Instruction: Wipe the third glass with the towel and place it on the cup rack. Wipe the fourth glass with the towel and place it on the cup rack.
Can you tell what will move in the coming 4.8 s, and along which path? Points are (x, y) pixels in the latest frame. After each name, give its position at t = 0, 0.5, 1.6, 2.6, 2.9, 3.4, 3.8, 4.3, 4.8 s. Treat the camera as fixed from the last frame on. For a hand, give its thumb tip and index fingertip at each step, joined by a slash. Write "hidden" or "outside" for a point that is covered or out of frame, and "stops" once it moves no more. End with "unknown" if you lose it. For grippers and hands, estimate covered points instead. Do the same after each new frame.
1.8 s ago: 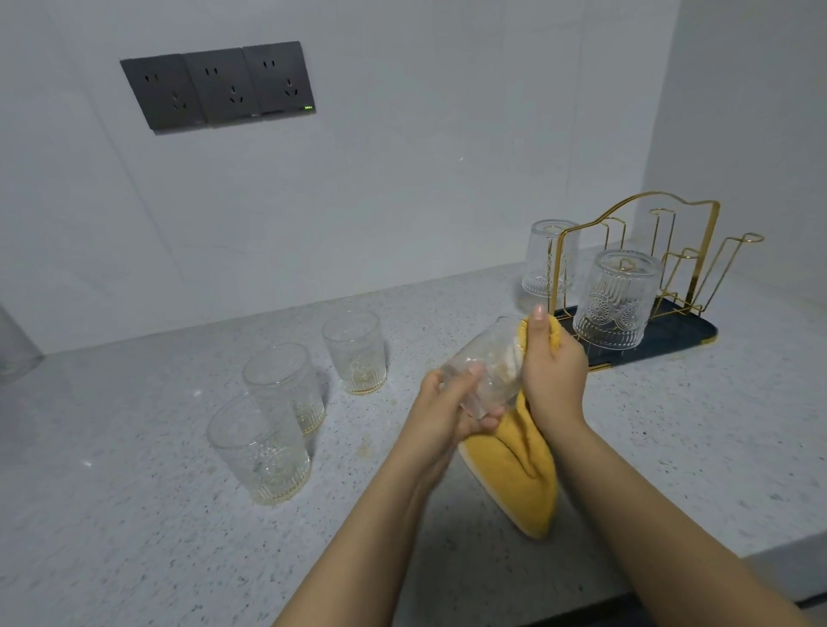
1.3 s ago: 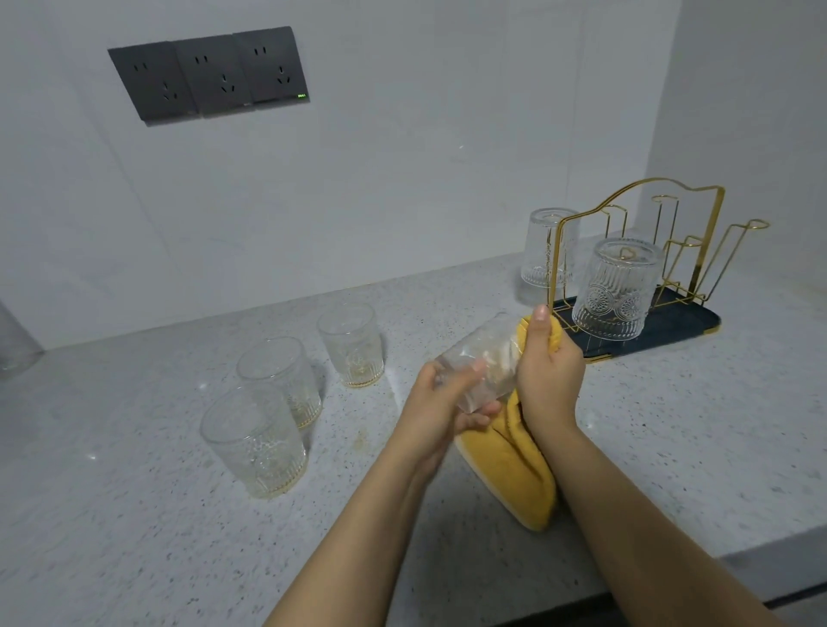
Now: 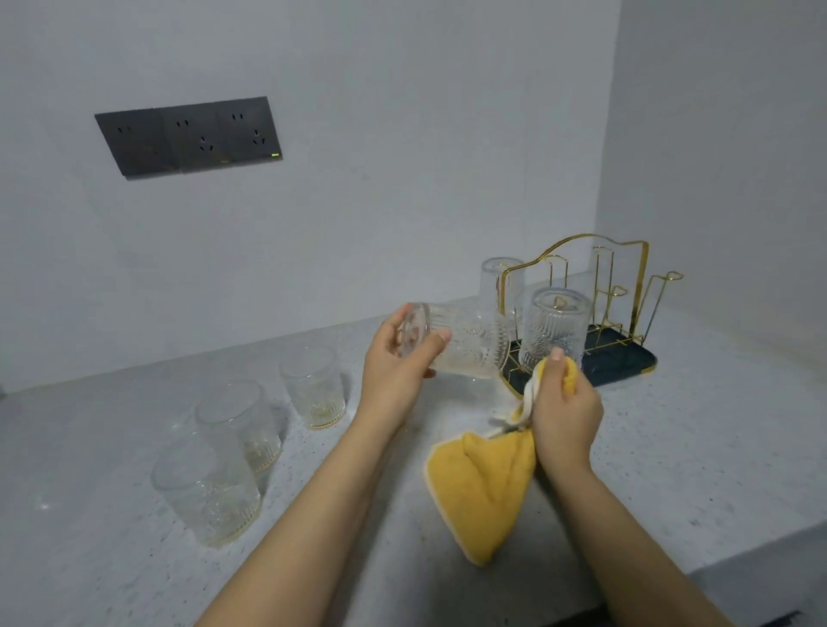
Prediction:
yellow towel: (488, 476) (542, 442) (546, 415) (536, 425) (537, 435) (505, 456) (437, 454) (434, 461) (423, 496)
clear patterned glass: (455, 340) (520, 205) (558, 241) (549, 275) stops
clear patterned glass: (314, 387) (314, 387) (314, 387) (314, 387) (314, 387) (314, 387) (317, 385) (320, 384) (375, 403)
left hand: (448, 327)/(416, 303) (526, 178)/(484, 167) (574, 216)/(551, 197) (548, 261)/(518, 273) (539, 250)/(516, 262) (445, 297)/(445, 305) (356, 360)/(330, 332) (347, 372)/(291, 340) (381, 365)/(387, 374)
right hand: (559, 349)/(544, 393) (579, 325)/(565, 360) (577, 339)/(558, 367) (575, 333)/(556, 373) (567, 337)/(550, 372) (517, 329)/(503, 368) (435, 352)/(425, 371) (446, 359)/(431, 392) (401, 376)/(387, 346)

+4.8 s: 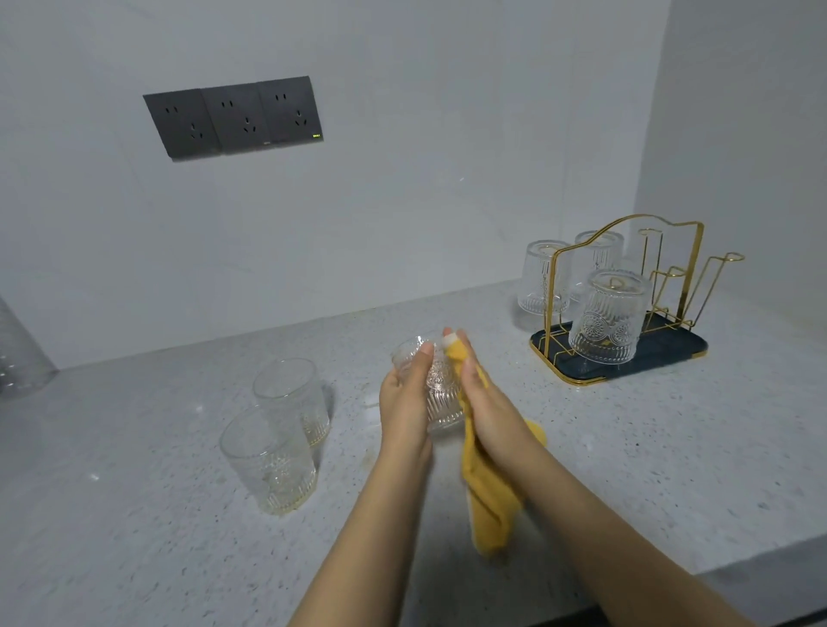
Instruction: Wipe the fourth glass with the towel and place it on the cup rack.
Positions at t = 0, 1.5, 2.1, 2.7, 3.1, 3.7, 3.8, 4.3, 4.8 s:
yellow towel: (487, 472) (488, 475) (488, 469) (485, 477) (485, 469) (480, 476) (474, 477) (478, 476) (514, 428)
clear patterned glass: (430, 381) (446, 373) (445, 375) (431, 372) (440, 378) (428, 375) (424, 373) (435, 372) (479, 404)
left hand: (435, 344)/(436, 354) (446, 339)/(438, 352) (468, 351)/(440, 351) (435, 348)/(444, 354) (462, 354)/(449, 355) (432, 342)/(415, 353) (422, 344)/(427, 354) (439, 344)/(436, 351) (482, 388)/(491, 387)
right hand: (463, 353)/(446, 325) (476, 349)/(477, 325) (482, 351)/(472, 346) (461, 360)/(454, 332) (475, 352)/(466, 341) (456, 360)/(454, 329) (451, 362)/(452, 325) (462, 356)/(462, 319) (542, 295)/(513, 314)

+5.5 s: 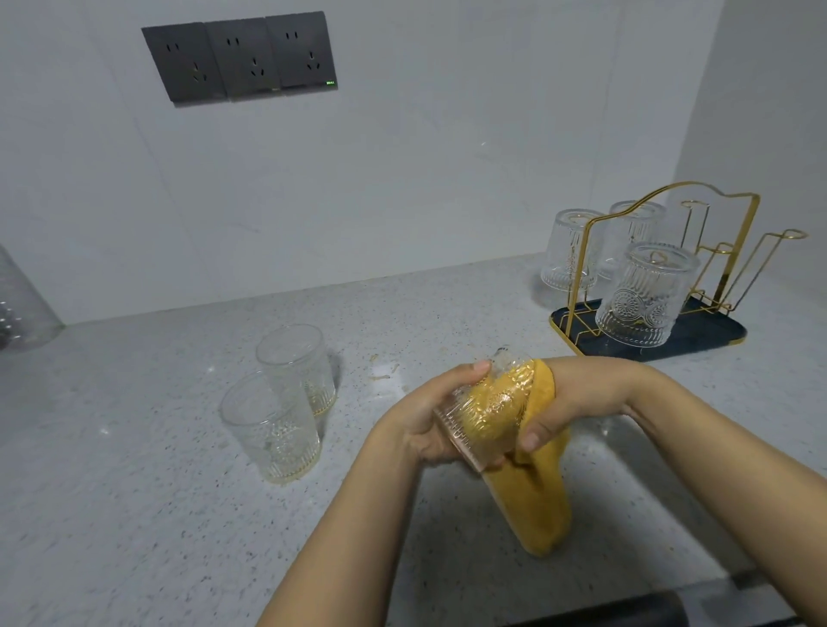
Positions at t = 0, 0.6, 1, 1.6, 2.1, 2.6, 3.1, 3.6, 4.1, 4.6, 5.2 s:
yellow towel: (527, 459) (508, 421) (524, 411) (528, 420) (524, 447) (535, 437) (546, 458) (540, 459) (545, 456) (550, 405) (480, 403)
clear patterned glass: (488, 410) (483, 375) (503, 368) (511, 376) (514, 384) (517, 381) (519, 390) (513, 381) (524, 384) (502, 388) (450, 357)
left hand: (504, 376)/(525, 387) (468, 337)/(474, 346) (481, 333)/(482, 340) (496, 341)/(495, 349) (485, 336)/(484, 366) (486, 335)/(508, 367) (495, 341)/(522, 389) (489, 339)/(523, 387) (508, 349)/(543, 398) (522, 373)/(539, 368) (466, 330)/(500, 351)
right hand: (519, 447)/(479, 421) (496, 417)/(465, 378) (521, 384)/(489, 367) (521, 401)/(495, 378) (504, 417)/(485, 394) (516, 417)/(494, 386) (530, 449)/(509, 426) (518, 437)/(497, 411) (537, 443)/(511, 416) (520, 367)/(509, 350) (512, 342)/(468, 372)

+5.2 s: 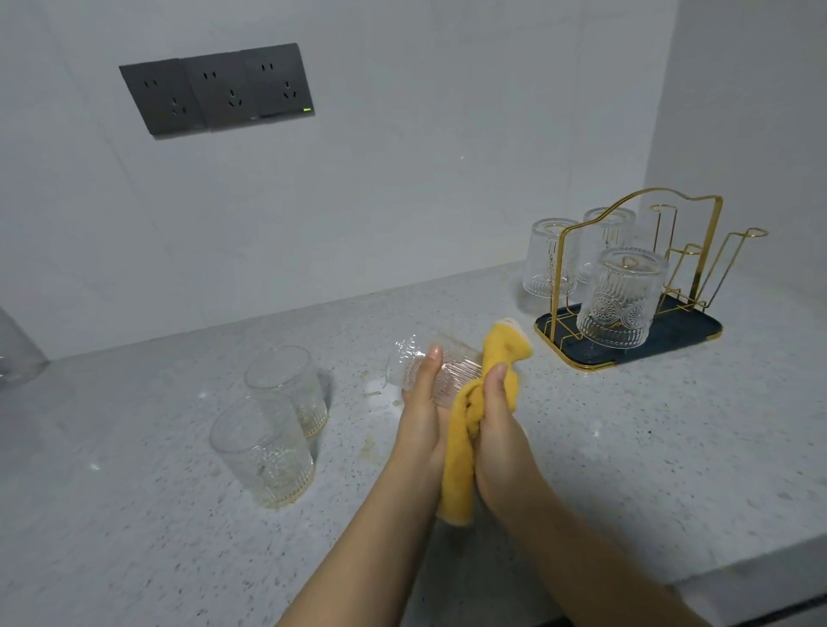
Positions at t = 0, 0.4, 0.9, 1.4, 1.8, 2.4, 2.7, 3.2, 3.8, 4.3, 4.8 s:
yellow towel: (468, 414) (475, 413) (527, 456) (528, 435) (520, 431) (526, 436) (527, 440) (528, 440) (529, 431) stops
clear patterned glass: (437, 370) (445, 367) (485, 395) (493, 377) (494, 378) (500, 374) (501, 382) (507, 380) (506, 370) stops
left hand: (450, 344)/(486, 361) (460, 347)/(489, 365) (508, 369)/(506, 371) (490, 355)/(494, 366) (478, 354)/(499, 381) (518, 387)/(484, 356) (480, 357)/(498, 374) (484, 352)/(497, 376) (523, 380)/(488, 353) (530, 393)/(487, 347) (523, 380)/(490, 356)
right hand: (493, 353)/(456, 383) (495, 338)/(456, 373) (526, 305)/(505, 326) (550, 295)/(539, 350) (542, 310)/(532, 358) (561, 316)/(551, 355) (545, 318)/(539, 359) (552, 318)/(546, 360) (570, 318)/(560, 353) stops

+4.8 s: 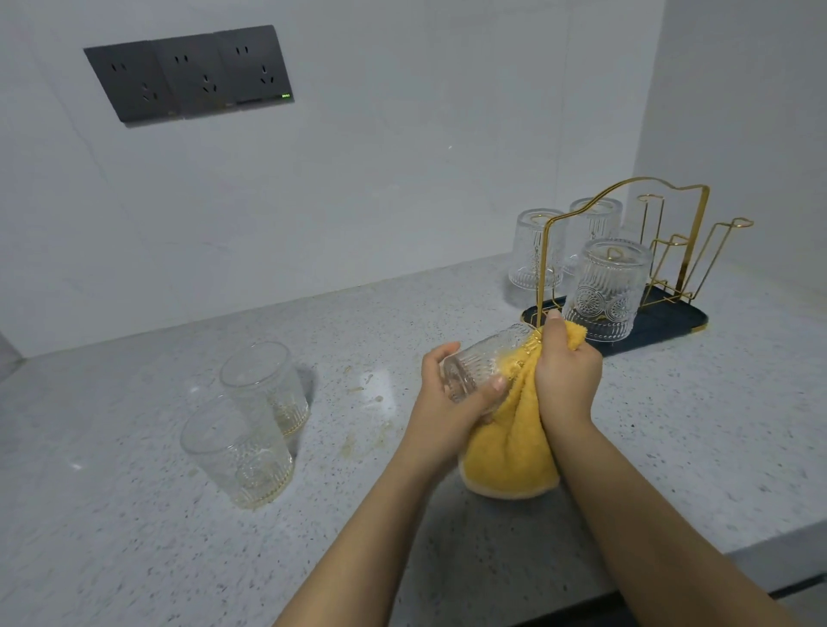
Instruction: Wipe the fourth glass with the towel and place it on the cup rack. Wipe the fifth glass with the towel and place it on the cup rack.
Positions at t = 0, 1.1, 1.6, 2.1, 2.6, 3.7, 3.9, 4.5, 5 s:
yellow towel: (514, 427) (700, 370) (756, 360) (740, 373) (718, 374) (406, 477) (379, 489) (380, 479) (413, 464)
clear patterned glass: (488, 365) (645, 219) (705, 219) (669, 275) stops
clear patterned glass: (238, 451) (238, 451) (238, 451) (238, 451) (238, 451) (238, 451) (238, 451) (259, 430) (377, 367)
left hand: (504, 375)/(472, 350) (646, 173)/(569, 192) (767, 180)/(673, 156) (721, 237)/(646, 237) (714, 196)/(651, 189) (306, 403)/(271, 372) (284, 410)/(257, 371) (299, 418)/(225, 370) (375, 322)/(391, 358)
right hand: (555, 310)/(544, 351) (777, 250)/(758, 315) (821, 239)/(791, 300) (786, 257)/(760, 312) (772, 255)/(746, 312) (389, 370)/(408, 427) (362, 376)/(383, 433) (374, 372)/(370, 390) (404, 359)/(404, 327)

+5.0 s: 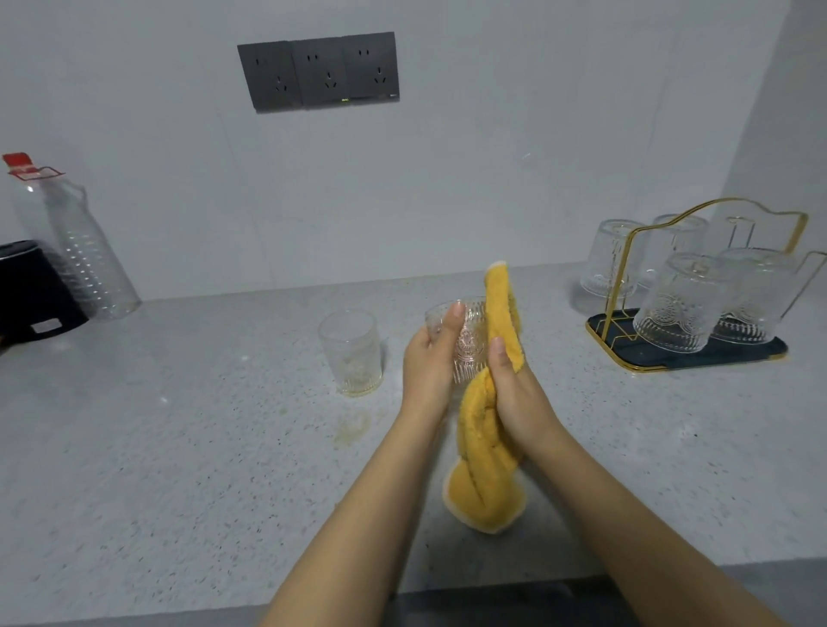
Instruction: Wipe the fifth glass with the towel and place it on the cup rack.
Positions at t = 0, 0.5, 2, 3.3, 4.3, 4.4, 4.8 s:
yellow towel: (486, 427) (480, 402) (506, 423) (506, 419) (509, 415) (513, 412) (520, 438)
clear patterned glass: (460, 340) (451, 345) (476, 359) (476, 350) (491, 349) (495, 359) (475, 394)
left hand: (472, 297)/(471, 336) (458, 310)/(449, 326) (466, 315)/(486, 329) (489, 317)/(481, 326) (510, 341)/(499, 329) (507, 351)/(512, 342) (493, 368)/(496, 376)
right hand: (494, 332)/(488, 309) (477, 339)/(485, 296) (523, 320)/(496, 332) (522, 319)/(499, 325) (540, 314)/(514, 316) (550, 307)/(525, 311) (495, 395)/(477, 377)

